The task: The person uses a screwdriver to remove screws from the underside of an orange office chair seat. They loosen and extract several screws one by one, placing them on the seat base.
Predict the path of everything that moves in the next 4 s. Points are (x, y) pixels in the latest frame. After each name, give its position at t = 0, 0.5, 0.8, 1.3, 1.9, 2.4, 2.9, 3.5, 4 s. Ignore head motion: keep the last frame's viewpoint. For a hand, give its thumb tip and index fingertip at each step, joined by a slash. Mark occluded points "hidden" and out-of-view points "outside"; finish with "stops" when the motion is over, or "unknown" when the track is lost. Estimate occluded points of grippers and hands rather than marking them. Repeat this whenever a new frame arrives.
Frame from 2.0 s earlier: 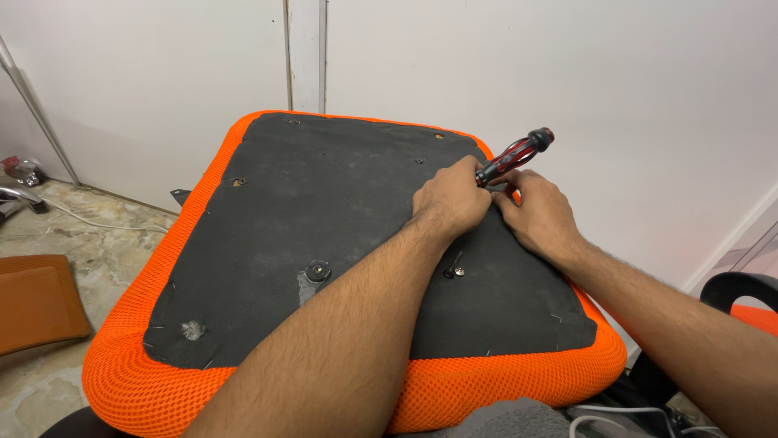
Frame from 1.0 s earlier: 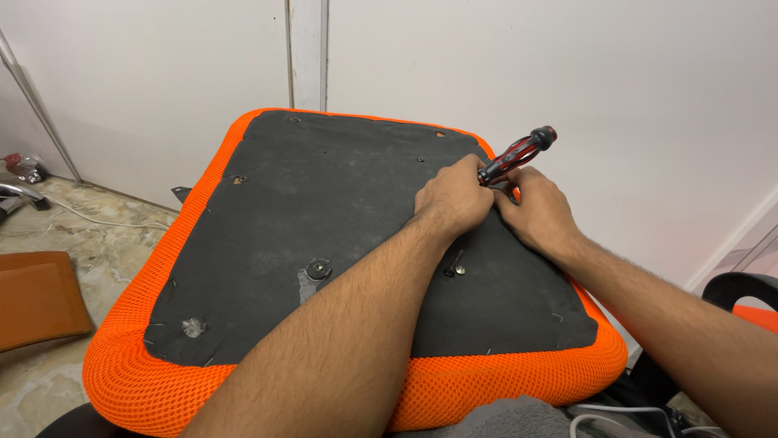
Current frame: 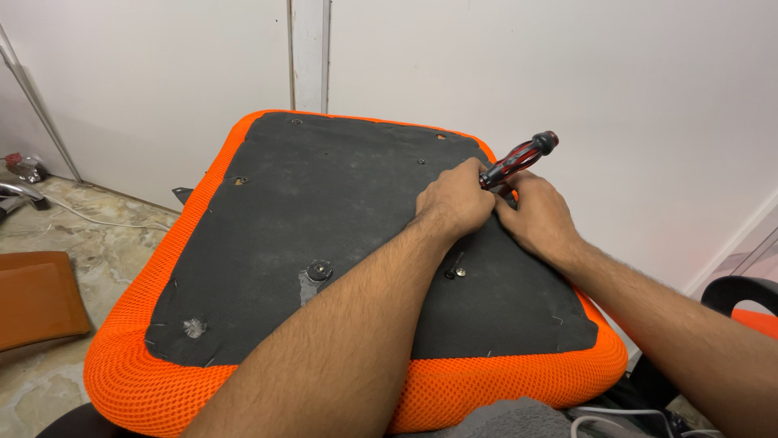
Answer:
red and black screwdriver: (503, 168) (504, 166) (506, 157) (556, 201) (582, 199) (571, 203) (552, 191) (550, 187) (543, 190)
left hand: (484, 196)/(481, 181) (492, 198)/(486, 182) (510, 178)/(489, 170) (514, 187)/(505, 186) (510, 225)/(507, 211) (498, 222)/(508, 207) (502, 224)/(510, 207) (495, 224)/(504, 208) (503, 226)/(505, 211)
right hand: (499, 201)/(503, 189) (503, 200)/(511, 180) (572, 145)/(544, 153) (566, 170)/(541, 170) (597, 171)/(566, 181) (569, 170)/(548, 179) (524, 189)/(528, 177) (526, 189)/(527, 177) (521, 193)/(520, 184)

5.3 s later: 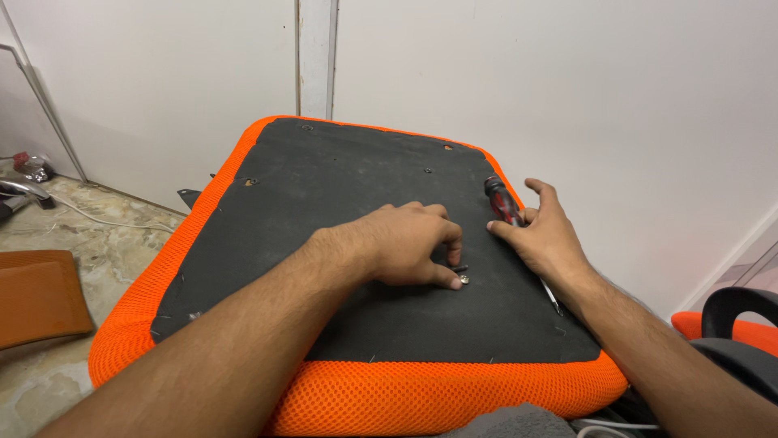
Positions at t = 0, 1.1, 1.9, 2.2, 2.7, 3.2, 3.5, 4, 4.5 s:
red and black screwdriver: (511, 217) (504, 219) (577, 232) (578, 232) (575, 233) (563, 228) (548, 227) (545, 230) (539, 225)
orange office chair seat: (362, 246) (374, 241) (427, 244) (428, 248) (426, 248) (412, 243) (395, 242) stops
long black screw: (458, 269) (259, 177) (309, 148) (312, 159) (337, 169) (395, 197) (414, 210) hidden hidden
left hand: (456, 291)/(444, 266) (245, 192)/(238, 193) (297, 163)/(300, 170) (299, 172)/(300, 180) (323, 172)/(321, 181) (381, 199)/(379, 215) (398, 218)/(394, 224) (425, 244)/(433, 238) (494, 310)/(491, 283)
right hand: (496, 228)/(535, 186) (495, 230)/(528, 215) (557, 236)/(577, 228) (563, 243)/(580, 241) (561, 241)/(577, 241) (552, 235)/(562, 238) (536, 234)/(547, 235) (535, 239)/(551, 242) (528, 241)/(549, 231)

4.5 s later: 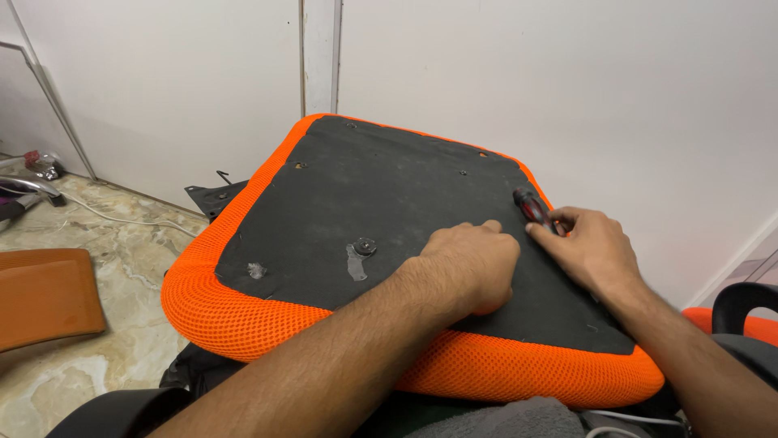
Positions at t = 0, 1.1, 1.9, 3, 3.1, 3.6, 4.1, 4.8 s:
red and black screwdriver: (542, 217) (591, 182) (592, 180) (591, 179) (591, 178) (593, 175) (587, 170) (602, 181)
left hand: (497, 294)/(495, 270) (495, 279)/(480, 264) (499, 278)/(490, 256) (498, 277)/(487, 262) (499, 276)/(491, 259) (500, 275)/(495, 260) stops
right hand: (531, 231)/(551, 223) (552, 183)/(552, 171) (538, 193)/(542, 168) (537, 193)/(542, 167) (535, 193)/(542, 165) (537, 192)/(546, 162) (534, 189)/(550, 150) (545, 193)/(573, 151)

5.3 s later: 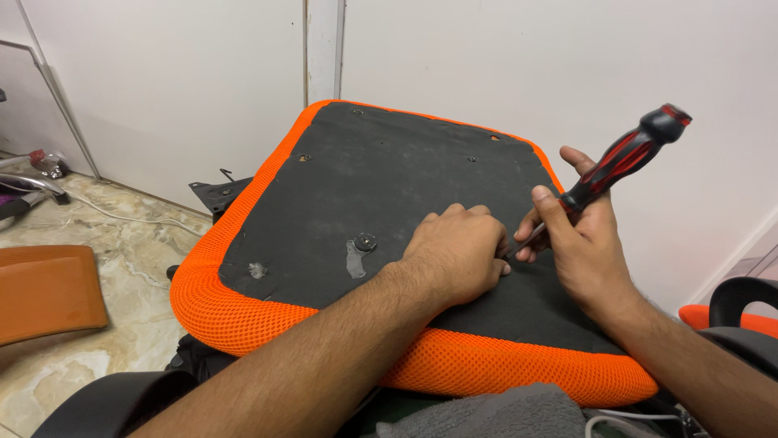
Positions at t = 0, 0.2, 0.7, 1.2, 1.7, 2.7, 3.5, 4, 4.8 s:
red and black screwdriver: (597, 180) (597, 180) (575, 166) (556, 160) (557, 158) (563, 156) (555, 156) (549, 156) (557, 155)
right hand: (542, 192)/(568, 154) (543, 193)/(565, 154) (549, 169)/(517, 168) (550, 179)/(537, 187) (563, 175)/(540, 188) (556, 176)/(538, 182) (559, 176)/(529, 174) (560, 181)/(539, 189) (559, 179)/(530, 178)

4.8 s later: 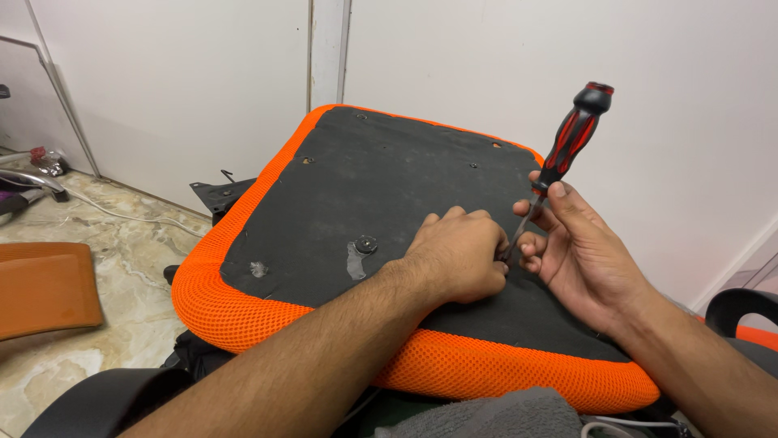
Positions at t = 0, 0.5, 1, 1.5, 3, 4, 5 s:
right hand: (559, 186)/(531, 184) (559, 183)/(529, 179) (565, 194)/(539, 194) (556, 193)/(537, 190) (566, 187)/(543, 189) (580, 179)/(549, 192) (570, 183)/(539, 185)

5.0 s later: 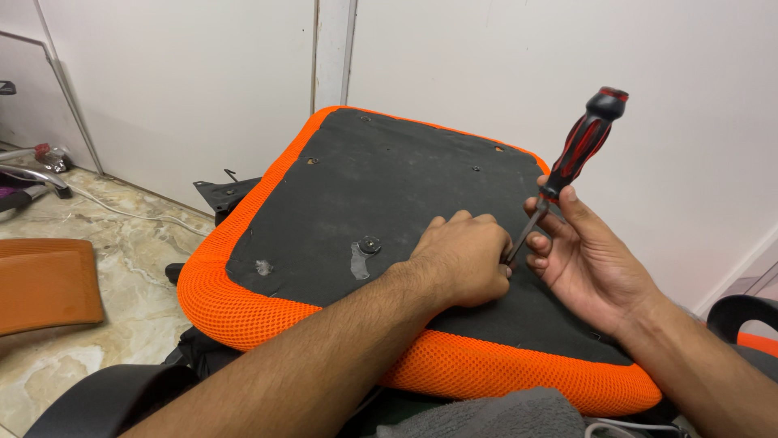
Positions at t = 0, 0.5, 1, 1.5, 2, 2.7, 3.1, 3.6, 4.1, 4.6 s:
red and black screwdriver: (566, 170) (569, 170) (568, 171) (568, 171) (562, 170) (569, 173) (577, 173) (605, 170) (527, 211) (519, 215)
right hand: (573, 189)/(542, 190) (563, 192)/(543, 193) (568, 190)/(544, 197) (567, 191)/(548, 198) (568, 192)/(552, 196) (568, 190)/(551, 196) (572, 192)/(554, 204) (597, 179)/(593, 186) (529, 220)/(526, 221) (520, 224)/(519, 225)

